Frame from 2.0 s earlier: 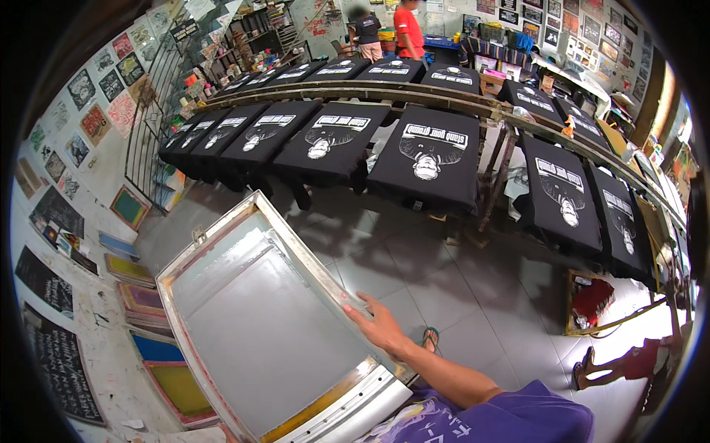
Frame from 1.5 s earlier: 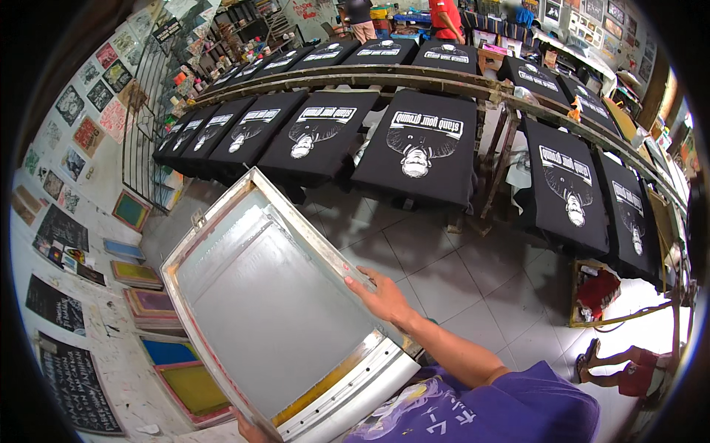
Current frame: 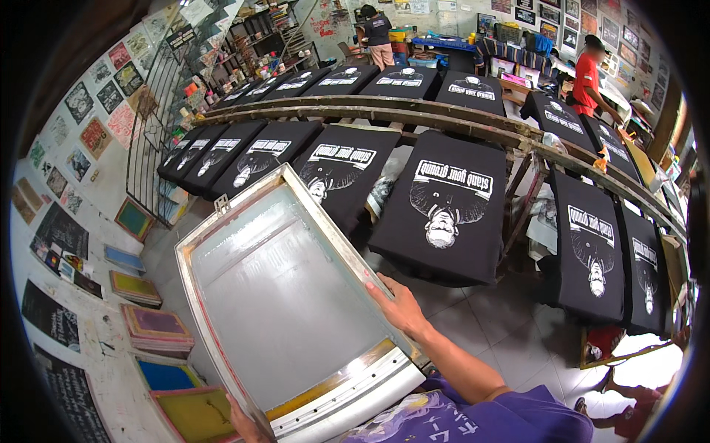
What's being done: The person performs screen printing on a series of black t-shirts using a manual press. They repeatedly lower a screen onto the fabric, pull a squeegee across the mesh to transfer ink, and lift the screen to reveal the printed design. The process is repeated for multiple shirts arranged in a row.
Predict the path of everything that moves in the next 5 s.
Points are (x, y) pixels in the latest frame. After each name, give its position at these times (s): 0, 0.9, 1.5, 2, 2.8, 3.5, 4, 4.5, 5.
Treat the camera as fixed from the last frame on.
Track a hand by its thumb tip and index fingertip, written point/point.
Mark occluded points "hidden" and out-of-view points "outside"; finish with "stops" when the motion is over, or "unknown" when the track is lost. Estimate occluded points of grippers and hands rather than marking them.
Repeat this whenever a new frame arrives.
metal-framed printing screen: (288, 303) (344, 261) (469, 304) (536, 334) (585, 281) (582, 253) (586, 251) (583, 252) (581, 255)
metal squeegee with yellow blade: (346, 394) (328, 365) (414, 412) (477, 429) (560, 358) (580, 323) stops
left hand: (229, 397)/(237, 390) (243, 299)/(257, 304) (344, 320)/(346, 310) (447, 341)/(441, 328) (533, 276)/(520, 272) (546, 262)/(531, 261) (549, 260)/(533, 260) (541, 268)/(533, 260) (541, 270)/(532, 264)
right hand: (369, 286)/(382, 276) (428, 297)/(436, 296) (539, 370)/(535, 363) (577, 395)/(571, 390) (626, 328)/(618, 333) (629, 277)/(619, 285) (631, 271)/(622, 280) (629, 273)/(621, 282) (625, 277)/(620, 284)

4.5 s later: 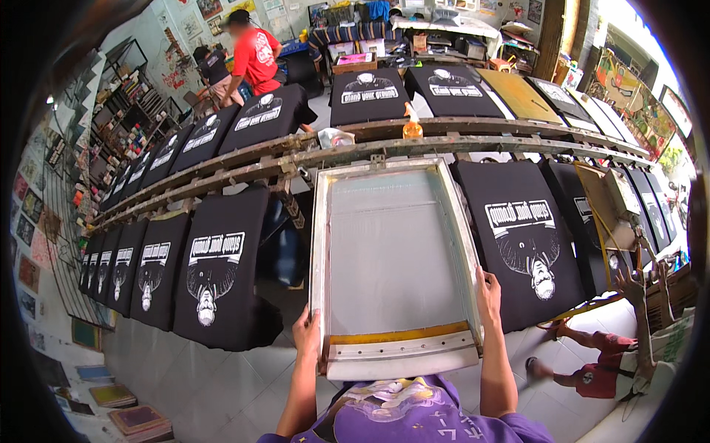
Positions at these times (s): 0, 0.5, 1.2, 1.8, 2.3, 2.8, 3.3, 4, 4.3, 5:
metal squeegee with yellow blade: (402, 352) (403, 356) (399, 352) (404, 344) (405, 341) (407, 340) (408, 344) (389, 212) (385, 219) (405, 357)
left hand: (317, 311)/(312, 302) (319, 313)/(313, 306) (292, 311)/(312, 310) (355, 333)/(347, 313) (358, 353)/(363, 336) (356, 351)/(364, 338) (355, 354)/(364, 339) (341, 225)/(348, 211) (338, 226)/(347, 217) (351, 371)/(364, 355)
right hand: (480, 269)/(480, 274) (476, 274)/(480, 277) (466, 298)/(474, 281) (457, 356)/(448, 331) (464, 335)/(460, 328) (465, 336)/(461, 328) (463, 339)/(458, 329) (435, 215)/(432, 204) (428, 217)/(425, 209) (466, 356)/(461, 346)

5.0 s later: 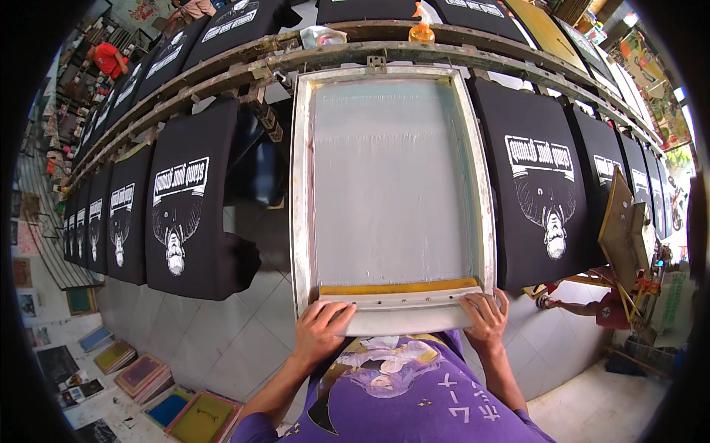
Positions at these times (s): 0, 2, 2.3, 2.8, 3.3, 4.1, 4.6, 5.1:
metal squeegee with yellow blade: (402, 310) (398, 301) (396, 260) (392, 143) (396, 188) (397, 307) (398, 300) (399, 300)
left hand: (339, 324)/(355, 308) (343, 318)/(351, 304) (337, 275)/(349, 260) (330, 156)/(341, 140) (320, 207)/(325, 183) (353, 329)/(351, 310) (294, 277)/(299, 285) (290, 252)/(298, 258)
right hand: (469, 313)/(464, 301) (462, 309)/(459, 298) (464, 269)/(459, 255) (452, 155)/(444, 137) (469, 198)/(461, 177) (454, 328)/(453, 303) (492, 246)/(493, 243) (498, 223)/(490, 228)

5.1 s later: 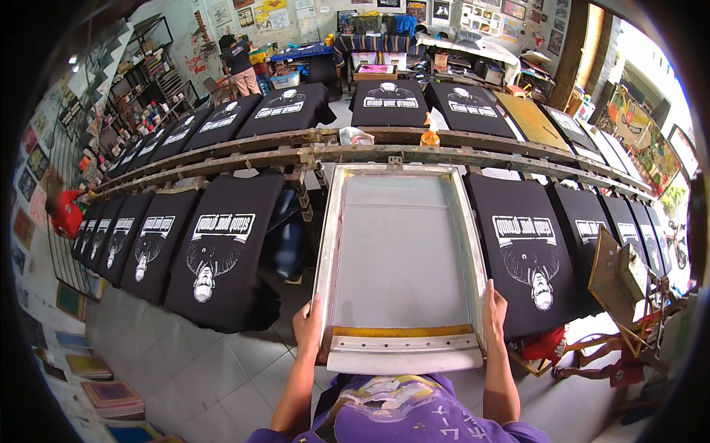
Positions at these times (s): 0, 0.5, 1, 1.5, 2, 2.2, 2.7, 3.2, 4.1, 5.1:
metal-framed printing screen: (402, 259) (355, 243) (283, 292) (284, 372) (299, 432) (294, 430) (313, 415) (367, 399) (392, 396) (290, 438)
metal squeegee with yellow blade: (404, 349) (380, 371) (349, 412) outside outside outside outside outside outside outside
left hand: (317, 296)/(320, 307) (264, 331)/(264, 327) (225, 409)/(229, 403) outside outside outside outside outside outside outside
right hand: (488, 283)/(484, 293) (478, 281)/(473, 276) (421, 298)/(414, 298) (402, 357)/(397, 340) (402, 407)/(397, 384) (404, 411)/(401, 387) (432, 426)/(430, 406) (483, 412)/(479, 403) (508, 418)/(496, 413) unknown

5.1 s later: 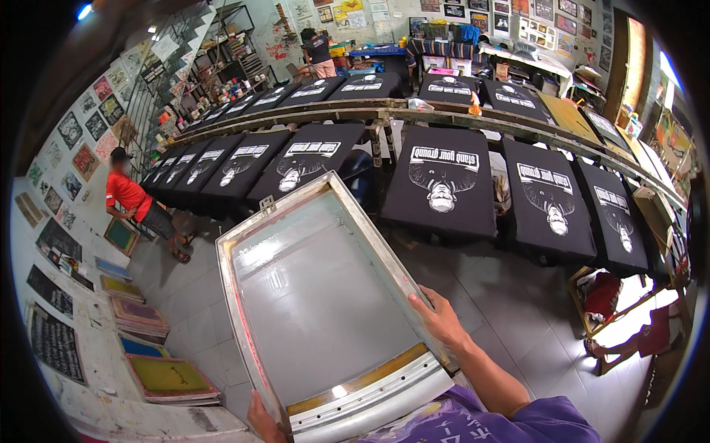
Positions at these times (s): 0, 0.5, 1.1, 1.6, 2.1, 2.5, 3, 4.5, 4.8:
metal-framed printing screen: (322, 310) (335, 302) (335, 298) (335, 296) (344, 292) (391, 273) (497, 241) (544, 208) (543, 202)
metal squeegee with yellow blade: (368, 399) (369, 398) (369, 395) (372, 393) (376, 391) (406, 377) (498, 343) (562, 261) (562, 253)
left hand: (250, 392)/(257, 389) (250, 380)/(258, 377) (250, 378)/(255, 375) (252, 377)/(257, 374) (253, 372)/(261, 370) (276, 344)/(286, 346) (390, 290)/(380, 292) (507, 215)/(498, 218) (507, 208)/(498, 211)

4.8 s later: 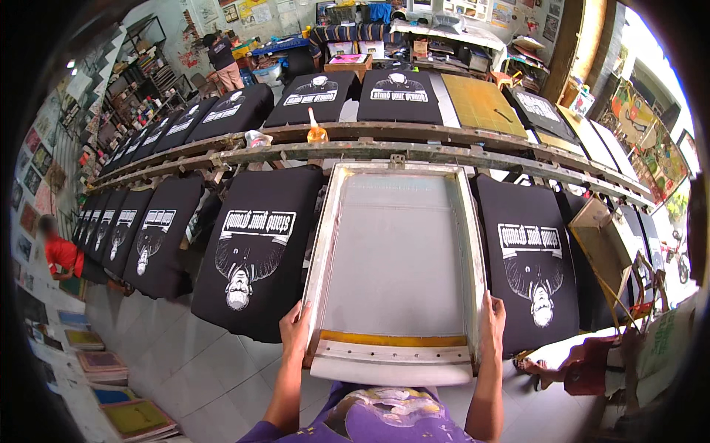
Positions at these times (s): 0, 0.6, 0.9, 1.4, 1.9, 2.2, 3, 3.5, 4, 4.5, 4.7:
metal squeegee with yellow blade: (393, 359) (394, 358) (394, 356) (391, 350) (393, 352) (382, 347) (402, 348) (406, 250) (405, 222) (397, 359) (397, 359)
left hand: (309, 303)/(307, 300) (315, 308)/(308, 302) (320, 308)/(306, 301) (300, 309)/(300, 306) (284, 329)/(296, 324) (296, 332)/(299, 324) (349, 351)/(358, 335) (353, 253)/(363, 239) (361, 226)/(360, 215) (340, 364)/(354, 351) (345, 364)/(355, 353)
right hand: (488, 293)/(487, 298) (484, 297)/(482, 303) (484, 297)/(482, 302) (461, 326)/(473, 309) (433, 376)/(429, 360) (437, 362)/(438, 339) (458, 353)/(458, 342) (457, 263)/(458, 249) (449, 230)/(449, 220) (461, 366)/(455, 355) (455, 368)/(453, 357)

